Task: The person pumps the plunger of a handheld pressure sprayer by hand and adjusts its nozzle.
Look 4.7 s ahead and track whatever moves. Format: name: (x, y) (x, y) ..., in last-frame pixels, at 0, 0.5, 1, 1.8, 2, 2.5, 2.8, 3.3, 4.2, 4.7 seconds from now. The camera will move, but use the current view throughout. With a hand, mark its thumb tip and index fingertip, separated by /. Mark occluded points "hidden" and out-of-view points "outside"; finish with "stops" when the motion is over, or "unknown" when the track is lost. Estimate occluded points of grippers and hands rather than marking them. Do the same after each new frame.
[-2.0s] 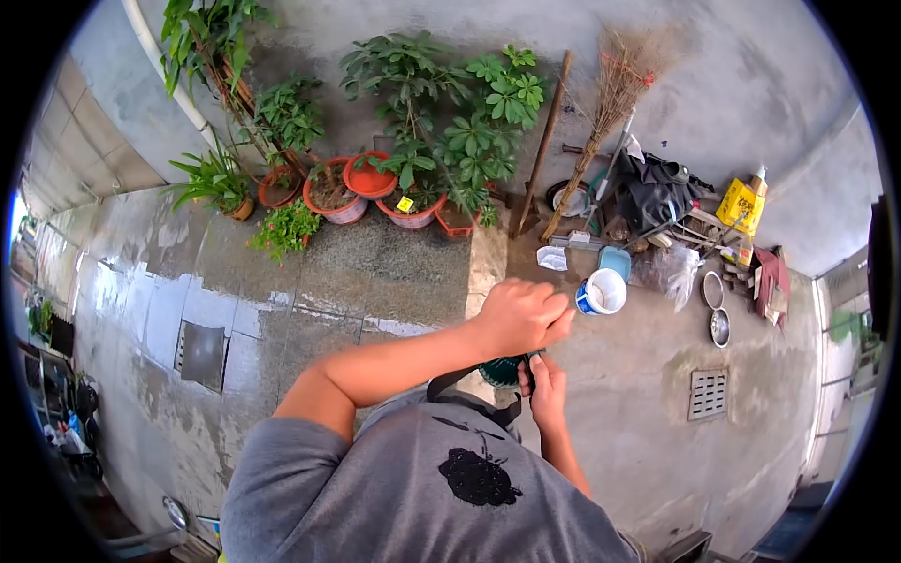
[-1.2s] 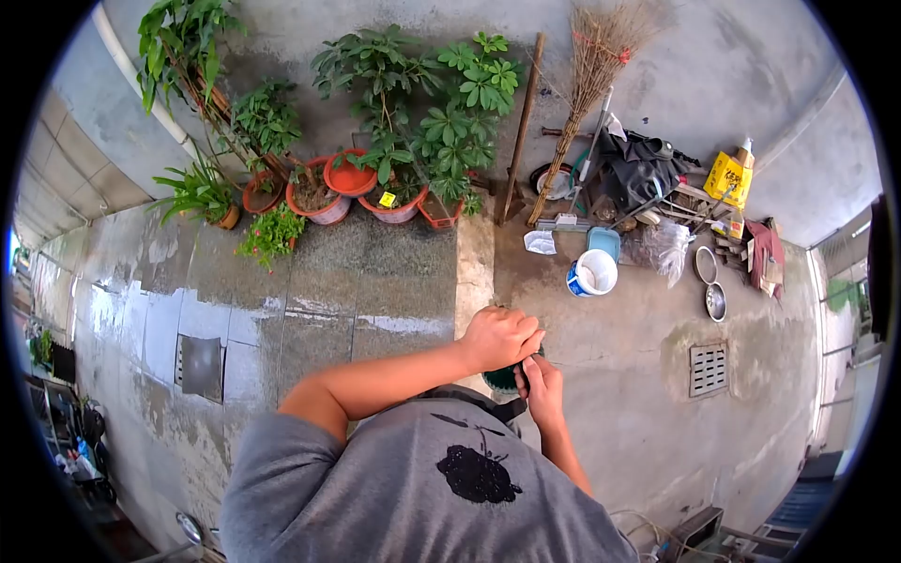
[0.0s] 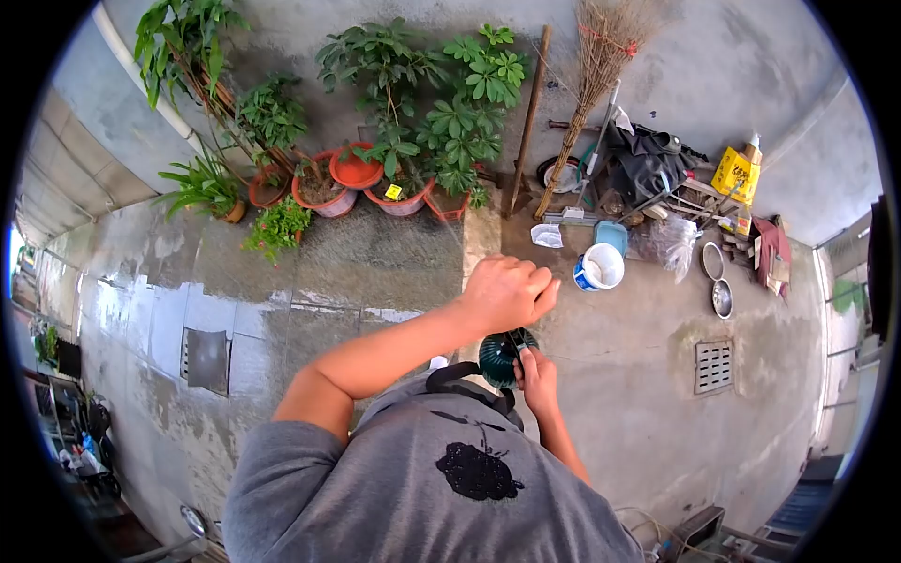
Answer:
left hand: (554, 285)/(532, 289) (534, 317)/(517, 321) (550, 284)/(528, 290) (573, 312)/(550, 312) (548, 316)/(528, 317) (546, 304)/(526, 308) (539, 326)/(522, 329) (537, 304)/(520, 309) (546, 307)/(529, 312) (541, 328)/(524, 328)

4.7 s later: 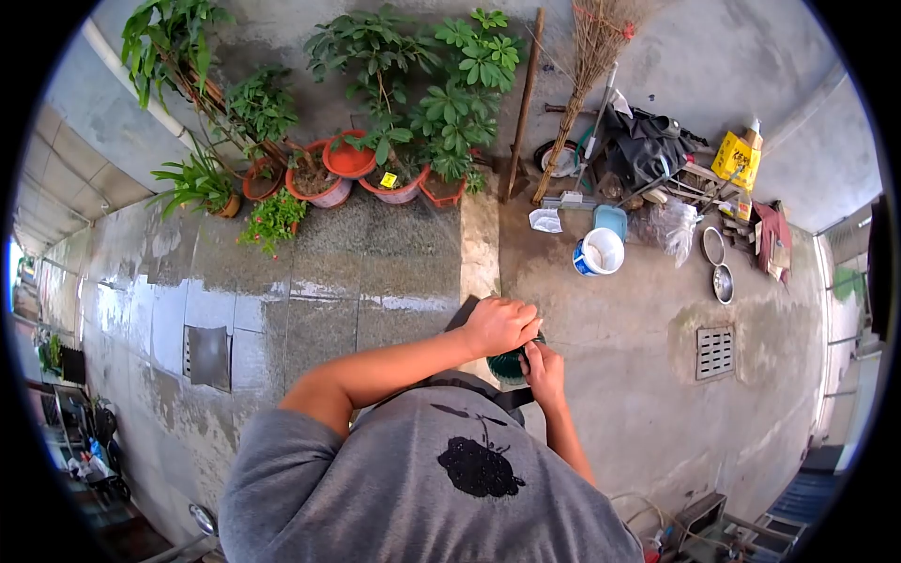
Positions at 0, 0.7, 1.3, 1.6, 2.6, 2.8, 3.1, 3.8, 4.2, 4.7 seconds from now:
dark green pump pressure sprayer: (512, 360) (540, 348) (563, 330) (541, 347) (534, 366) (533, 370) (532, 370) (570, 341) (555, 356) (545, 373)
left hand: (537, 321)/(520, 322) (542, 340)/(554, 307) (541, 349)/(555, 313) (530, 355)/(534, 328) (523, 372)/(529, 348) (526, 372)/(530, 353) (524, 374)/(529, 357) (555, 375)/(562, 325) (550, 375)/(549, 340) (535, 378)/(534, 359)
right hand: (529, 343)/(522, 360) (565, 342)/(548, 358) (592, 337)/(571, 351) (566, 341)/(551, 359) (553, 356)/(541, 376) (553, 356)/(542, 376) (551, 360)/(540, 381) (594, 358)/(572, 373) (581, 357)/(564, 375) (564, 367)/(553, 388)

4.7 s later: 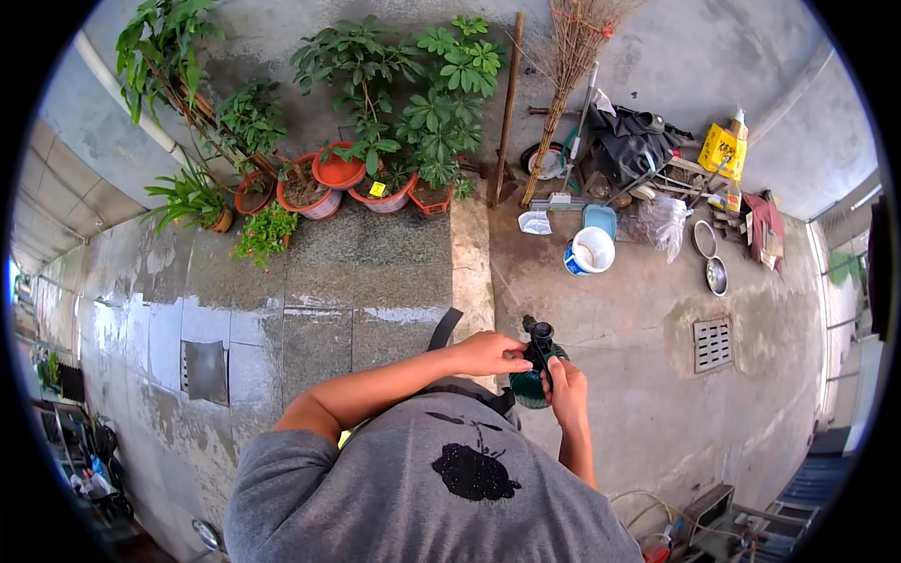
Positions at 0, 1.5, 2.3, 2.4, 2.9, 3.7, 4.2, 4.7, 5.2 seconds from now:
dark green pump pressure sprayer: (535, 366) (496, 317) (333, 164) (319, 154) (321, 175) (539, 208) (601, 224) (605, 269) (650, 451)
left hand: (525, 371)/(524, 353) (485, 328)/(481, 311) (337, 183)/(314, 158) (328, 178)/(301, 152) (307, 169)/(275, 152) (533, 144)/(523, 154) (608, 167)/(597, 176) (601, 224)/(591, 231) (636, 477)/(635, 478)
right hand: (554, 359)/(544, 380) (514, 311)/(510, 334) (370, 155)/(364, 181) (359, 145)/(353, 172) (359, 171)/(361, 196) (539, 188)/(540, 204) (603, 198)/(602, 214) (602, 233)/(607, 249) (631, 456)/(637, 446)

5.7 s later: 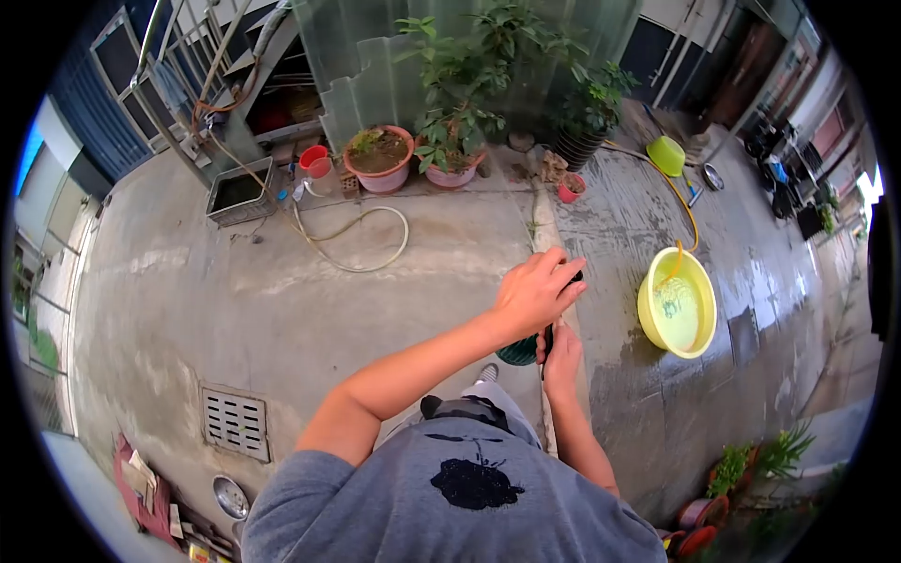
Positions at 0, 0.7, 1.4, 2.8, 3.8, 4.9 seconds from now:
dark green pump pressure sprayer: (527, 343) (557, 257) (551, 212) (540, 214) (535, 216) (542, 188)
left hand: (579, 287)/(579, 265) (596, 208)/(592, 196) (554, 172)/(554, 180) (549, 171)/(552, 178) (541, 172)/(548, 180) (532, 149)/(534, 158)
right hand: (562, 320)/(543, 337) (581, 248)/(566, 262) (578, 212)/(560, 226) (566, 214)/(547, 228) (561, 215)/(543, 231) (567, 199)/(548, 212)

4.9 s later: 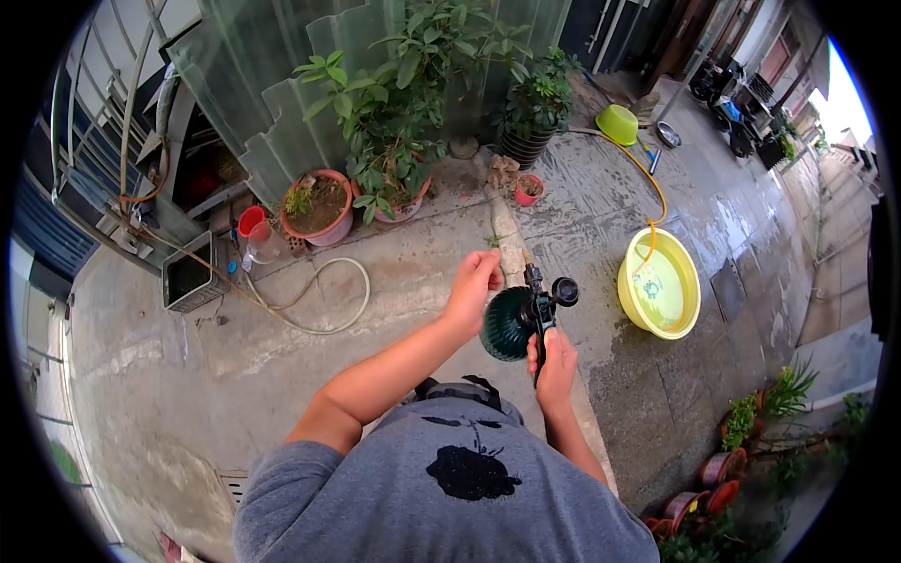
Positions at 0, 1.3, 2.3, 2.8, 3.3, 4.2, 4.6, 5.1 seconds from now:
dark green pump pressure sprayer: (521, 317) (512, 351) (525, 349) (520, 353) (522, 316) (507, 313) (507, 312) (526, 309)
left hand: (499, 253)/(502, 258) (593, 301)/(565, 294) (589, 311)/(563, 307) (591, 311)/(564, 305) (506, 254)/(508, 258) (505, 247)/(515, 249) (508, 246)/(517, 249) (527, 268)/(521, 243)

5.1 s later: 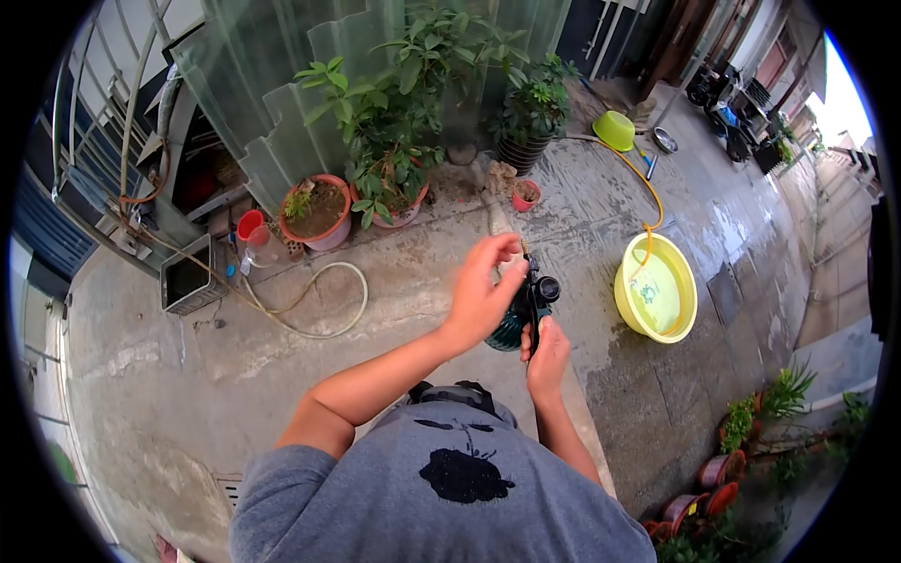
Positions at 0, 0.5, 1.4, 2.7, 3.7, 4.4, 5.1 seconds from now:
dark green pump pressure sprayer: (522, 308) (507, 361) (501, 365) (448, 314) (489, 131) (488, 102) (493, 99)
left hand: (523, 266)/(517, 243) (545, 324)/(549, 307) (526, 337)/(527, 320) (462, 267)/(462, 248) (478, 107)/(471, 99) (472, 78)/(465, 72) (479, 70)/(469, 60)
right hand: (549, 317)/(528, 335) (534, 336)/(518, 358) (525, 354)/(510, 372) (481, 282)/(467, 306) (489, 121)/(492, 134) (478, 90)/(487, 101) (485, 95)/(492, 107)

